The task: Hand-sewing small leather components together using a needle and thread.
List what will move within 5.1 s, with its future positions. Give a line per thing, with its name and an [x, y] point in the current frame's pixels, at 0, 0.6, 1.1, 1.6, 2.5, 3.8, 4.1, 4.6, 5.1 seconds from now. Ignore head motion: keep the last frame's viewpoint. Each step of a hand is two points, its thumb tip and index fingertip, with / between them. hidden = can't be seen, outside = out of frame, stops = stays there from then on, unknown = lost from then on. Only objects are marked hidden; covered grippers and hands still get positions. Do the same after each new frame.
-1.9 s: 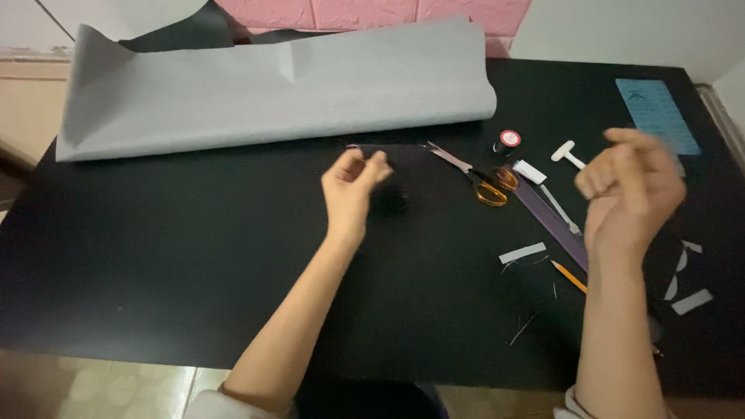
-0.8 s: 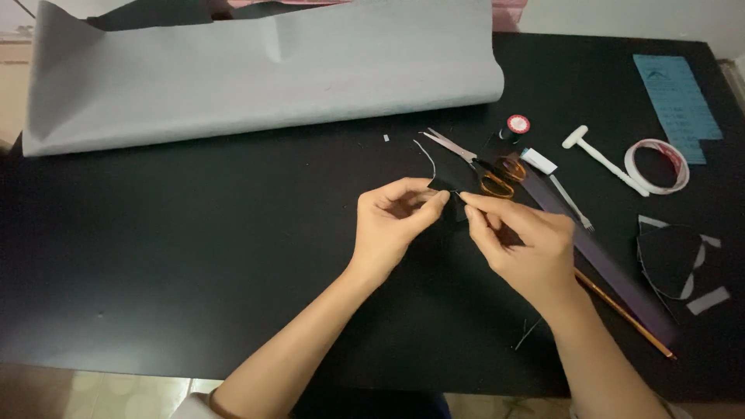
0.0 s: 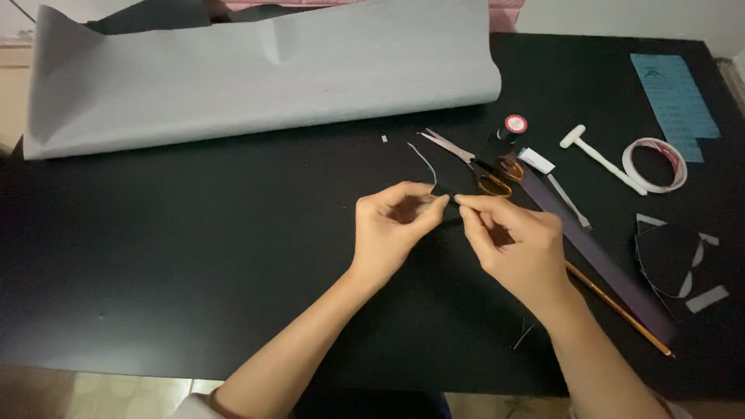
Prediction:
black leather piece with straps: [446, 192] [434, 177] [435, 181] [450, 196] [456, 207] [424, 154] [466, 197] [482, 198] [475, 191]
left hand: [452, 203]/[443, 193] [444, 210]/[453, 198] [443, 213]/[456, 200] [444, 196]/[441, 187] [452, 209]/[453, 205] [402, 162]/[403, 151] [441, 201]/[443, 188] [457, 220]/[455, 210] [447, 205]/[447, 198]
right hand: [466, 206]/[459, 199] [466, 203]/[455, 202] [470, 203]/[458, 198] [469, 196]/[467, 200] [464, 190]/[469, 202] [473, 183]/[460, 176] [482, 222]/[475, 222] [484, 210]/[477, 209] [488, 199]/[480, 199]

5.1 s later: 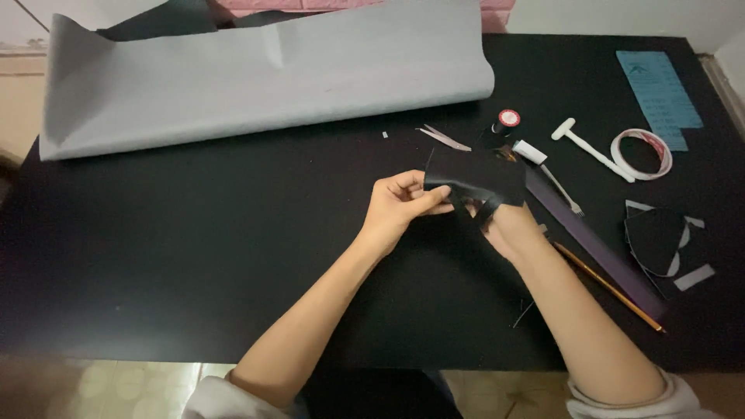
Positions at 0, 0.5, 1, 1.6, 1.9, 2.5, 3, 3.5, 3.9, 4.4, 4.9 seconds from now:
black leather piece with straps: [473, 179] [473, 184] [460, 182] [450, 180] [442, 175] [433, 170] [436, 173] [430, 164] [439, 161] [462, 166] [466, 164]
left hand: [447, 193]/[446, 187] [452, 198]/[449, 194] [444, 193]/[443, 188] [429, 184]/[433, 181] [421, 179]/[424, 173] [411, 170]/[415, 167] [412, 174]/[417, 172] [409, 164]/[410, 163] [425, 169]/[426, 165] [437, 181]/[440, 178] [439, 182]/[442, 182]
right hand: [484, 190]/[477, 190] [505, 159]/[496, 157] [521, 144]/[513, 147] [603, 126]/[607, 129] [654, 127]/[657, 135] [685, 133]/[689, 138] [710, 132]/[710, 140] [537, 144]/[535, 141] [479, 193]/[470, 193] [458, 179]/[459, 188] [466, 175]/[470, 185]

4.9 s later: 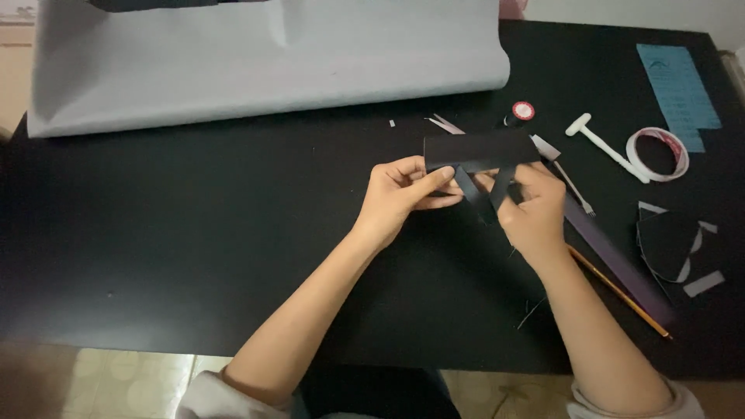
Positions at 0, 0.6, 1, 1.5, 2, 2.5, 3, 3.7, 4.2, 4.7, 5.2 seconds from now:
black leather piece with straps: [480, 156] [481, 155] [479, 156] [481, 156] [483, 157] [485, 163] [483, 169] [484, 169] [485, 170] [475, 165] [486, 175]
left hand: [449, 174]/[452, 174] [453, 174]/[455, 174] [454, 177]/[455, 178] [455, 175]/[457, 179] [457, 178]/[460, 179] [461, 182]/[467, 181] [459, 181]/[466, 181] [458, 180]/[465, 182] [457, 181]/[461, 188] [450, 176]/[453, 181] [459, 182]/[459, 188]
right hand: [479, 167]/[482, 178] [480, 172]/[484, 178] [482, 174]/[485, 181] [480, 176]/[483, 182] [480, 174]/[481, 188] [487, 184]/[500, 204] [482, 181]/[486, 194] [478, 183]/[483, 206] [479, 189]/[486, 208] [465, 170]/[467, 190] [474, 198]/[467, 192]

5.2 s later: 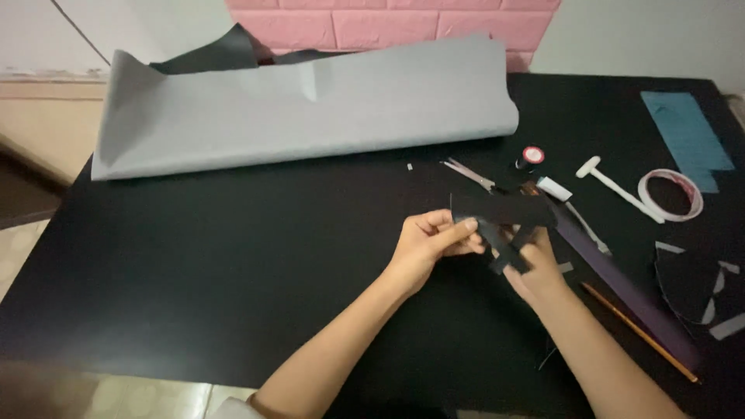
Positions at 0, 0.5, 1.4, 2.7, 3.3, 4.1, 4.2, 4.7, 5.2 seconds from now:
black leather piece with straps: [498, 218] [465, 209] [461, 213] [460, 206] [382, 166] [389, 167] [411, 180] [465, 208] [467, 203]
left hand: [473, 223]/[473, 229] [460, 214]/[453, 225] [469, 231]/[460, 241] [462, 216]/[442, 232] [388, 172]/[381, 191] [385, 169]/[375, 194] [404, 176]/[390, 199] [464, 215]/[455, 219] [466, 220]/[462, 224]
right hand: [489, 238]/[482, 232] [526, 195]/[528, 189] [479, 223]/[477, 226] [465, 239]/[463, 245] [570, 199]/[574, 203] [707, 184]/[711, 186] [657, 188]/[673, 188] [488, 227]/[487, 221] [488, 228]/[486, 223]

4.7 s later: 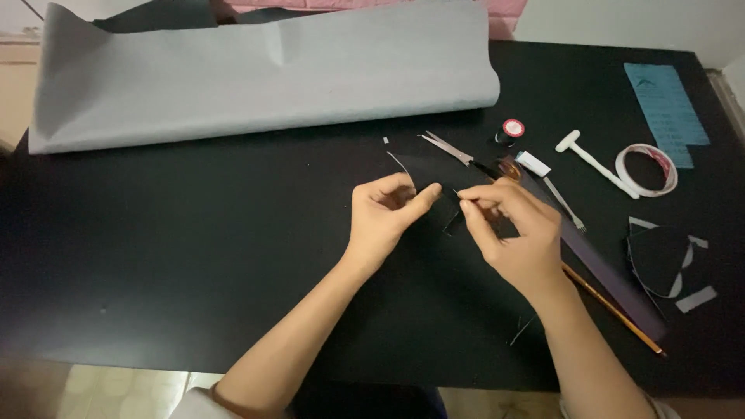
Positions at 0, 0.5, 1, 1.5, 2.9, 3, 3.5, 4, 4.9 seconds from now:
black leather piece with straps: [438, 183] [440, 177] [439, 179] [433, 181] [434, 192] [440, 186] [434, 180] [459, 196] [448, 186]
left hand: [437, 189]/[428, 194] [438, 195]/[434, 199] [442, 199]/[437, 201] [443, 200]/[437, 198] [443, 210]/[449, 209] [442, 203]/[445, 200] [418, 168]/[425, 173] [435, 187]/[434, 146] [429, 180]/[431, 186]
right hand: [460, 202]/[459, 196] [461, 203]/[458, 198] [460, 204]/[457, 199] [458, 200]/[451, 197] [462, 196]/[458, 198] [460, 191]/[456, 196] [454, 203]/[466, 155] [473, 184]/[479, 161] [495, 176]/[465, 188]

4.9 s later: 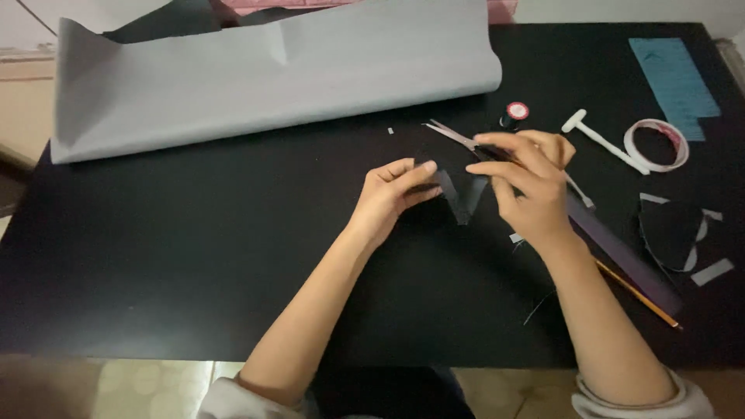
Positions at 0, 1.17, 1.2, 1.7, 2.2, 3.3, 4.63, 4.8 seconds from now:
black leather piece with straps: [452, 171] [382, 122] [377, 123] [445, 156] [474, 166] [434, 174] [431, 158] [423, 144]
left hand: [433, 166]/[435, 172] [375, 140]/[372, 139] [373, 139]/[369, 138] [419, 164]/[419, 159] [448, 187]/[450, 185] [441, 184]/[428, 194] [424, 165]/[421, 156] [413, 163]/[412, 151]
right hand: [496, 157]/[467, 170] [491, 182]/[457, 183] [506, 173]/[467, 178] [470, 170]/[465, 164] [473, 197]/[484, 163] [447, 177]/[446, 176] [480, 156]/[476, 158] [484, 166]/[475, 168]

